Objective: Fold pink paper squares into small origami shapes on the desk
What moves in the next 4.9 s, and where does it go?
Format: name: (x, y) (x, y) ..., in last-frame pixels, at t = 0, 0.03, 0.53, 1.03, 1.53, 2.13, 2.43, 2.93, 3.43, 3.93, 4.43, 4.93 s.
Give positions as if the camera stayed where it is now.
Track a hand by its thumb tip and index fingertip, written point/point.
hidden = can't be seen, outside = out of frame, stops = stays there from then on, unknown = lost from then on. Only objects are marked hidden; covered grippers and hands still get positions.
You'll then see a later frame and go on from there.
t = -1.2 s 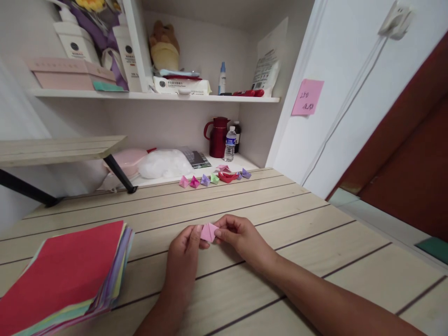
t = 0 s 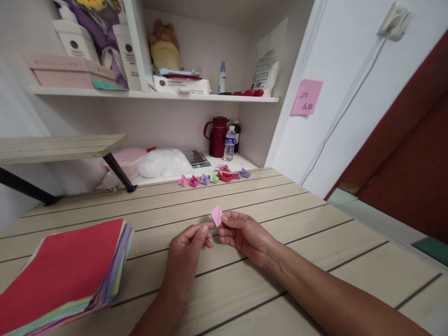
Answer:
small pink origami piece: (217, 216) (217, 216) (217, 214) (218, 214) (209, 223) (206, 225) (204, 218) (211, 227) (209, 227) (204, 226) (210, 228) (211, 225)
left hand: (208, 225)/(213, 226) (208, 226)/(213, 226) (210, 226)/(213, 225) (213, 228)/(217, 226) (199, 220)/(207, 220) (205, 222)/(214, 218) (203, 220)/(210, 217) (205, 220)/(217, 220) (205, 221)/(216, 223) (202, 221)/(212, 221) (207, 223)/(216, 223) (202, 220)/(206, 222)
right hand: (220, 218)/(221, 219) (220, 218)/(221, 219) (221, 217)/(223, 217) (221, 217)/(223, 219) (216, 222)/(215, 225) (215, 225)/(209, 225) (221, 210)/(212, 214) (216, 222)/(217, 230) (214, 225)/(217, 231) (209, 237)/(211, 212) (209, 236)/(208, 220) (214, 225)/(218, 228)

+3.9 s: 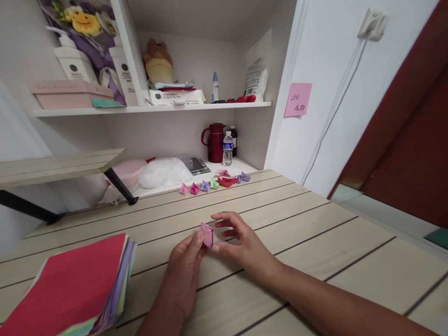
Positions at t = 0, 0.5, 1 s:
right hand: (212, 247)/(213, 221) (212, 246)/(211, 229) (216, 234)/(221, 237)

